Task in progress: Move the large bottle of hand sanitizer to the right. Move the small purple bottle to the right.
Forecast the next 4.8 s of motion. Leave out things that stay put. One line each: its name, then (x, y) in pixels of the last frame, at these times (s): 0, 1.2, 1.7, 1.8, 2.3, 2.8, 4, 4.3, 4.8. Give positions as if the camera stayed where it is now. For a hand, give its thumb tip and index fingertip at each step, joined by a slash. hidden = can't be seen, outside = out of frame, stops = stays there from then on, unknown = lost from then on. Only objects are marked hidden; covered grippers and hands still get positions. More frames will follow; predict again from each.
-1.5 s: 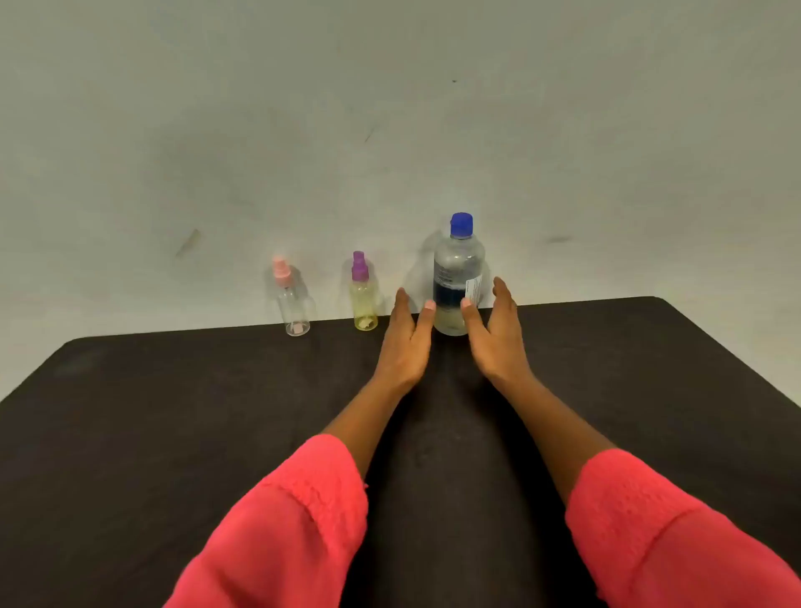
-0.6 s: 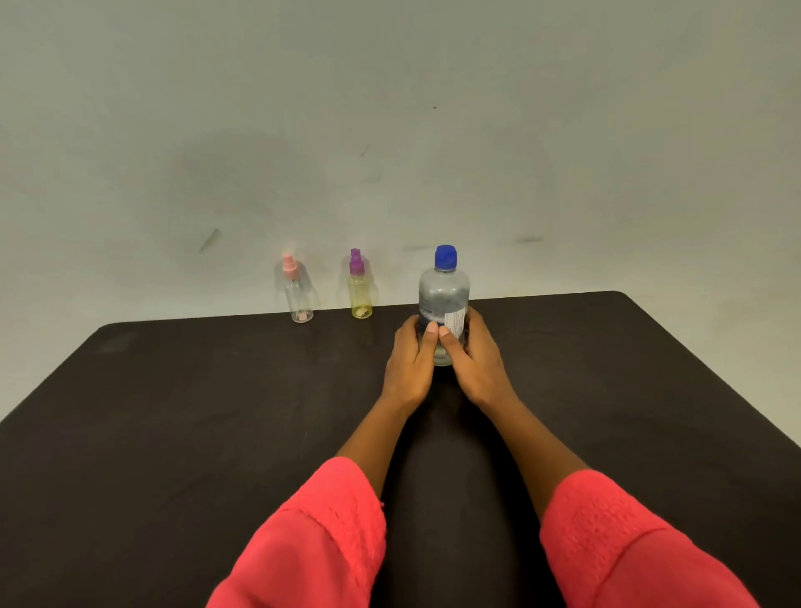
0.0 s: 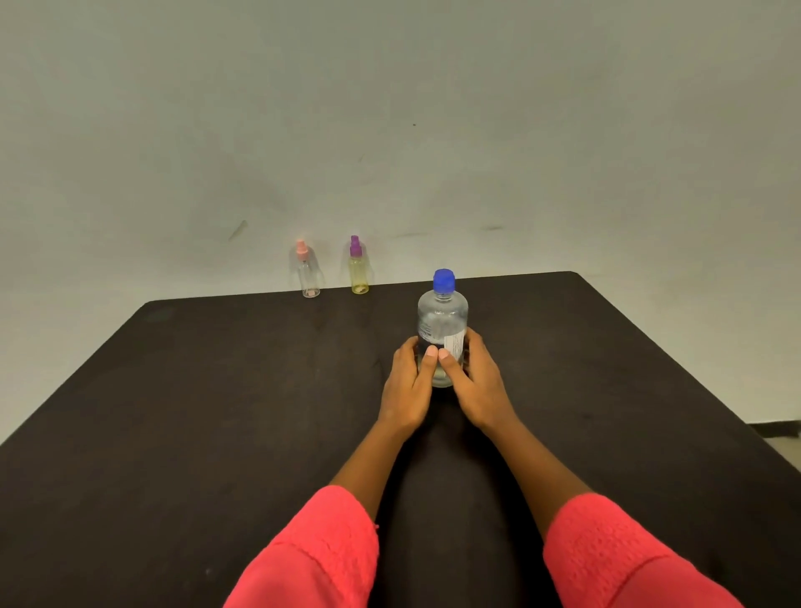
large clear hand sanitizer bottle: (442, 333) (471, 388) (510, 386) (530, 385) (566, 377) (565, 384) stops
blue bottle cap: (444, 280) (476, 327) (518, 324) (542, 324) (582, 318) stops
small yellow-tinted spray bottle: (359, 275) (359, 275) (359, 275) (359, 275) (359, 275) (359, 275) (360, 273) (363, 284) (368, 322)
purple spray nozzle: (355, 247) (355, 247) (355, 247) (355, 247) (355, 247) (355, 247) (358, 248) (362, 255) (366, 289)
left hand: (435, 347)/(426, 336) (456, 407)/(444, 392) (500, 417)/(478, 390) (520, 416)/(498, 389) (556, 411)/(526, 375) (382, 343)/(361, 331) (366, 270)/(363, 268) (369, 284)/(367, 276) (376, 332)/(366, 309)
right hand: (440, 350)/(447, 328) (473, 420)/(476, 377) (514, 416)/(513, 371) (538, 411)/(534, 372) (573, 413)/(632, 390) (415, 378)/(429, 357) (361, 281)/(361, 266) (364, 293)/(362, 278) (371, 338)/(370, 310)

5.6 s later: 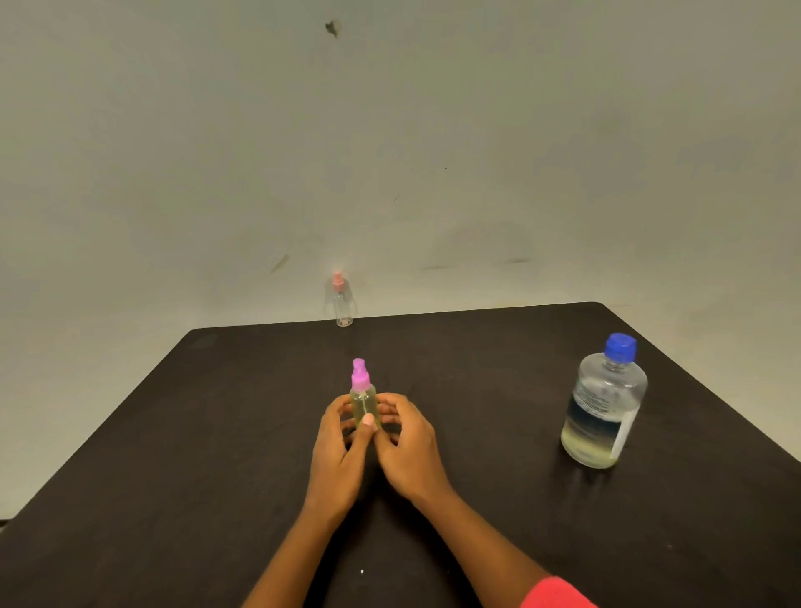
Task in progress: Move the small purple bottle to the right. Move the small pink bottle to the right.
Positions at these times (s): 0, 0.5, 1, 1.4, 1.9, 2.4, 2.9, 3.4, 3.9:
small yellow-tinted spray bottle: (364, 411) (405, 429) (511, 431) (518, 427) stops
purple spray nozzle: (359, 375) (402, 391) (515, 390) stops
small clear spray bottle with pink nozzle: (342, 300) (342, 300) (342, 300) (342, 300) (342, 300) (342, 300) (342, 300) (342, 304) (348, 322)
left hand: (369, 421)/(362, 395) (391, 427)/(400, 416) (509, 462)/(500, 426) (484, 435)/(479, 416) (372, 381)/(340, 359) (353, 329)/(325, 319) (348, 306)/(329, 301) (352, 309)/(338, 303) (353, 332)/(349, 326)
right hand: (374, 427)/(369, 400) (388, 431)/(401, 426) (497, 442)/(505, 426) (503, 467)/(542, 437) (380, 420)/(385, 401) (360, 342)/(373, 324) (348, 317)/(357, 305) (346, 319)/(351, 305) (353, 338)/(356, 328)

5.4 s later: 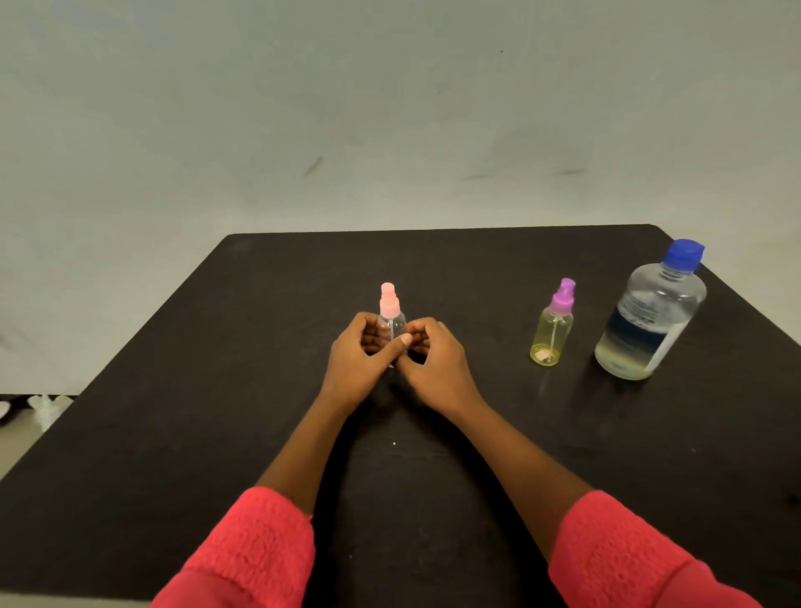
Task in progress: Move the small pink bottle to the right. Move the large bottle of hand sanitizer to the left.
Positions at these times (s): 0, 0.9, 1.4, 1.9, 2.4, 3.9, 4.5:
large clear hand sanitizer bottle: (650, 320) (650, 320) (650, 320) (650, 320) (650, 320) (506, 314) (513, 310)
blue bottle cap: (683, 255) (683, 255) (683, 255) (683, 255) (683, 255) (524, 251) (565, 221)
small yellow-tinted spray bottle: (551, 336) (551, 336) (555, 332) (428, 335) stops
purple spray nozzle: (563, 296) (563, 296) (564, 298) (428, 300) stops
small clear spray bottle with pink nozzle: (392, 325) (392, 324) (361, 333) (327, 328) stops
left hand: (405, 338)/(390, 331) (414, 344)/(389, 310) (382, 349)/(365, 326) (347, 342)/(326, 333) (333, 354)/(290, 325) (518, 358)/(476, 296) (541, 333)/(484, 287)
right hand: (394, 349)/(401, 333) (436, 359)/(440, 324) (531, 330)/(587, 307) (413, 345)/(427, 325) (506, 344)/(534, 301) (485, 263)/(519, 233) (560, 216)/(583, 192)

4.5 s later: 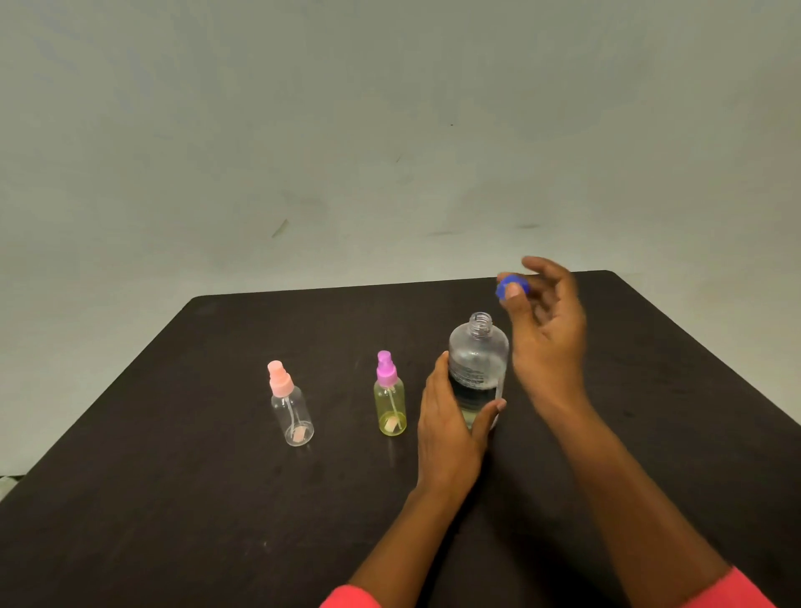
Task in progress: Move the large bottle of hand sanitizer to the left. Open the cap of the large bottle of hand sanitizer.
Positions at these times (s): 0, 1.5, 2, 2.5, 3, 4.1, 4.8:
blue bottle cap: (512, 288) (568, 385) stops
left hand: (504, 396)/(446, 349) (395, 408)/(370, 378) (398, 404)/(391, 384) (404, 413)/(400, 381) stops
right hand: (508, 283)/(526, 260) (371, 375)/(389, 351) (390, 380)/(389, 350) (384, 380)/(397, 348) (385, 381)/(406, 350) (388, 378)/(400, 344) (384, 381)/(411, 347)

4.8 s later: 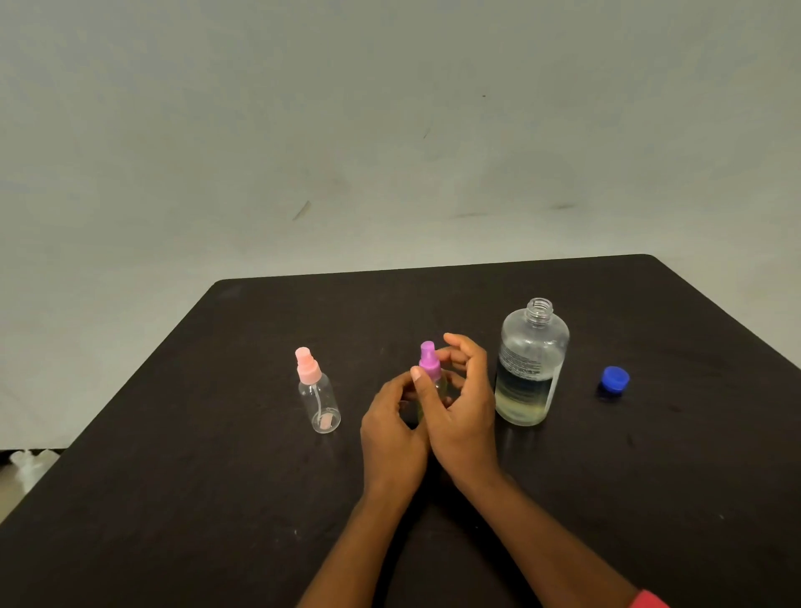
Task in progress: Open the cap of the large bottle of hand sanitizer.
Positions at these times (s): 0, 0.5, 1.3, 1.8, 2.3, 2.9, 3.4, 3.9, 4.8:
purple spray nozzle: (429, 359) (430, 359) (428, 360) (430, 360) (430, 357) (429, 357) (429, 357) (438, 346) (580, 322)
right hand: (416, 370)/(444, 335) (417, 371)/(438, 331) (417, 369)/(447, 331) (422, 369)/(444, 329) (426, 368)/(436, 338) (428, 367)/(433, 334) (424, 370)/(438, 331) (434, 359)/(450, 325) (559, 305)/(588, 301)

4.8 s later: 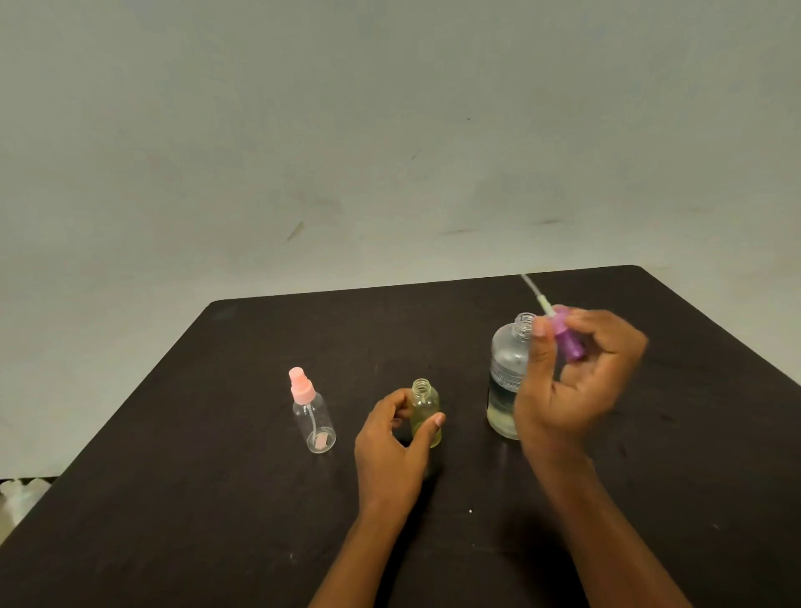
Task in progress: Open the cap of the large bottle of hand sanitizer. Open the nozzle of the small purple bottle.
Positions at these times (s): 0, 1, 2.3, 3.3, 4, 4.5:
purple spray nozzle: (564, 335) hidden (553, 403) stops
small clear spray bottle with pink nozzle: (310, 411) (310, 411) (309, 406) (384, 393) stops
left hand: (441, 418)/(422, 395) (442, 414)/(404, 378) (330, 399)/(297, 391) (391, 399)/(372, 367) stops
right hand: (543, 319)/(570, 314) (562, 366)/(576, 353) (430, 388)/(434, 358) (400, 397)/(414, 339) (385, 402)/(418, 322) (395, 395)/(414, 327)

